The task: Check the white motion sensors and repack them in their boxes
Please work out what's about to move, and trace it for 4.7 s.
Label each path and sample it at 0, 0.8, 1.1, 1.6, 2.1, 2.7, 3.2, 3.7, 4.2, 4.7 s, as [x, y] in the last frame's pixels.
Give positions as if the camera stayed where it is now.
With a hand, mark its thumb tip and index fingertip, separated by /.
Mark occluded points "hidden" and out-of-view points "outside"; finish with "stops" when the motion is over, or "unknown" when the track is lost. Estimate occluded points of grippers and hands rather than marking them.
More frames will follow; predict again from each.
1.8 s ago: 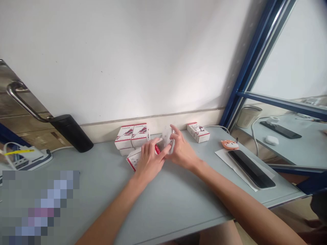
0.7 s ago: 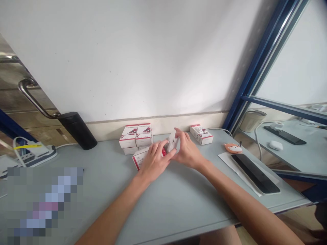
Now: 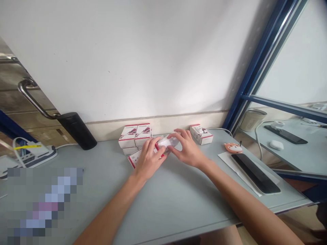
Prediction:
red and white sensor box: [144, 156] [157, 150] [158, 150] [160, 149] [169, 153] [167, 151] [178, 150] [172, 152] [170, 151] [173, 152]
small white mounting bracket: hidden hidden hidden hidden hidden hidden hidden hidden [188, 124] [166, 144]
left hand: [163, 152]/[165, 150] [163, 149]/[159, 148] [165, 149]/[159, 146] [166, 151]/[161, 146] [166, 151]/[167, 144] [164, 149]/[164, 144] [170, 160]/[178, 149] [166, 157]/[172, 141] [164, 156]/[161, 140] [168, 158]/[165, 145]
right hand: [170, 148]/[168, 139] [168, 153]/[163, 143] [166, 154]/[162, 149] [170, 146]/[163, 142] [174, 140]/[171, 135] [172, 141]/[172, 138] [183, 128]/[181, 131] [195, 133]/[196, 130] [188, 130]/[187, 124] [178, 143]/[168, 144]

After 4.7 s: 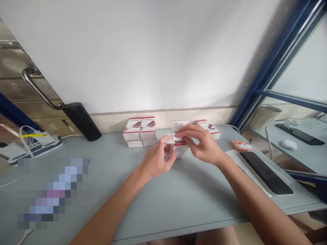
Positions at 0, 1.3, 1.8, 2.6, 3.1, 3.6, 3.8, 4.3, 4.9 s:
red and white sensor box: [179, 146] [174, 144] [175, 143] [173, 145] [173, 145] [170, 145] [165, 138] [155, 128] [131, 120]
small white accessory piece: hidden [208, 124] [181, 133] hidden hidden hidden hidden hidden hidden
left hand: [173, 152]/[171, 140] [174, 150]/[180, 139] [174, 152]/[181, 140] [174, 150]/[168, 134] [171, 147]/[167, 134] [168, 143]/[165, 136] [161, 136]/[153, 130] [126, 130]/[125, 127] [122, 132]/[128, 129]
right hand: [185, 138]/[175, 138] [207, 124]/[207, 122] [188, 133]/[182, 135] [185, 136]/[180, 126] [182, 133]/[186, 132] [177, 143]/[175, 136] [171, 153]/[173, 127] [158, 141]/[153, 130] [127, 130]/[122, 124]

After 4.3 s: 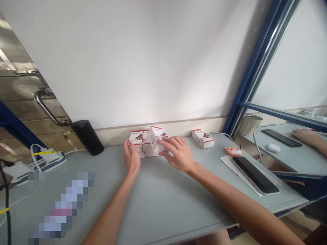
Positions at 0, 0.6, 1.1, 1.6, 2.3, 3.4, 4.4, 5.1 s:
red and white sensor box: [157, 140] [134, 133] stops
red and white sensor box: [203, 139] [203, 139] [200, 135] [201, 135] [179, 138] [180, 151] [174, 153] [174, 153]
left hand: [131, 142]/[129, 139] [127, 144]/[132, 141] [137, 141]/[131, 140] [135, 141]/[130, 141] [139, 144]/[126, 139] [179, 165]/[179, 151] [176, 160]/[175, 152] [175, 160]/[170, 154]
right hand: [161, 151]/[156, 141] [132, 143]/[127, 138] [198, 136]/[200, 130] [198, 138]/[201, 133] [183, 138]/[175, 137] [180, 145]/[176, 142] [185, 146]/[177, 149] [176, 148]/[175, 150]

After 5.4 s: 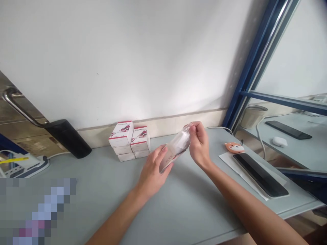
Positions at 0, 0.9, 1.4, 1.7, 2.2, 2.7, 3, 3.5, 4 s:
white motion sensor with antenna: [179, 142] [188, 139] [161, 145] [160, 146] [164, 139] [173, 131] [185, 125] [185, 125] [187, 121]
clear plastic bag: [181, 140] [186, 138] [160, 145] [157, 146] [158, 136] [165, 117] [169, 135] [169, 146] [172, 141]
left hand: [169, 163]/[166, 148] [163, 154]/[164, 148] [147, 143]/[154, 147] [147, 144]/[149, 155] [150, 131]/[150, 132] [156, 96]/[158, 102] [158, 132]/[158, 132] [168, 153]/[170, 144] [172, 139]/[170, 139]
right hand: [193, 126]/[188, 131] [196, 129]/[195, 132] [174, 138]/[173, 134] [166, 144]/[166, 136] [170, 142]/[165, 135] [178, 132]/[172, 130] [187, 124]/[185, 126] [187, 124]/[186, 126] [191, 120]/[189, 124]

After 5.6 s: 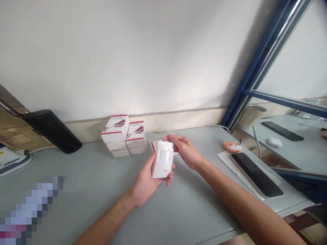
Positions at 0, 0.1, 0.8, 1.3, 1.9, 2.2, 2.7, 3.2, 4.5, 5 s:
white motion sensor with antenna: [163, 159] [167, 163] [169, 165] [168, 171] [167, 167] [165, 167] [156, 161] [156, 159] [160, 162] [165, 167]
clear plastic bag: [161, 136] [161, 136] [161, 136] [161, 136] [161, 136] [161, 136] [161, 136] [161, 136] [176, 140] [180, 135]
left hand: [157, 153]/[172, 157] [160, 155]/[175, 163] [166, 157]/[175, 170] [164, 159]/[174, 172] [162, 161]/[172, 173] [161, 160]/[170, 171] [151, 157]/[162, 163] [151, 156]/[161, 158] [155, 159]/[165, 161] [158, 162]/[170, 165]

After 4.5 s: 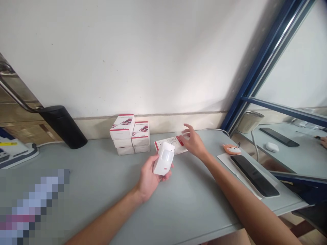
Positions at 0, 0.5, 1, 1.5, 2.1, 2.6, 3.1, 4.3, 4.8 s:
clear plastic bag: [179, 140] [184, 133] [177, 136] [175, 135] [174, 136] [172, 138] [170, 139] [166, 134] [162, 134]
left hand: [160, 155]/[168, 158] [163, 158]/[173, 161] [160, 157]/[174, 163] [158, 154]/[171, 161] [160, 155]/[173, 164] [156, 150]/[170, 155] [155, 145]/[170, 157] [153, 144]/[167, 153] [160, 151]/[165, 154]
right hand: [180, 136]/[184, 124] [190, 131]/[187, 124] [187, 138]/[182, 129] [186, 133]/[179, 123] [182, 134]/[179, 125] [174, 141]/[168, 132] [169, 145]/[162, 137] [165, 152]/[160, 135] [165, 149]/[165, 129]

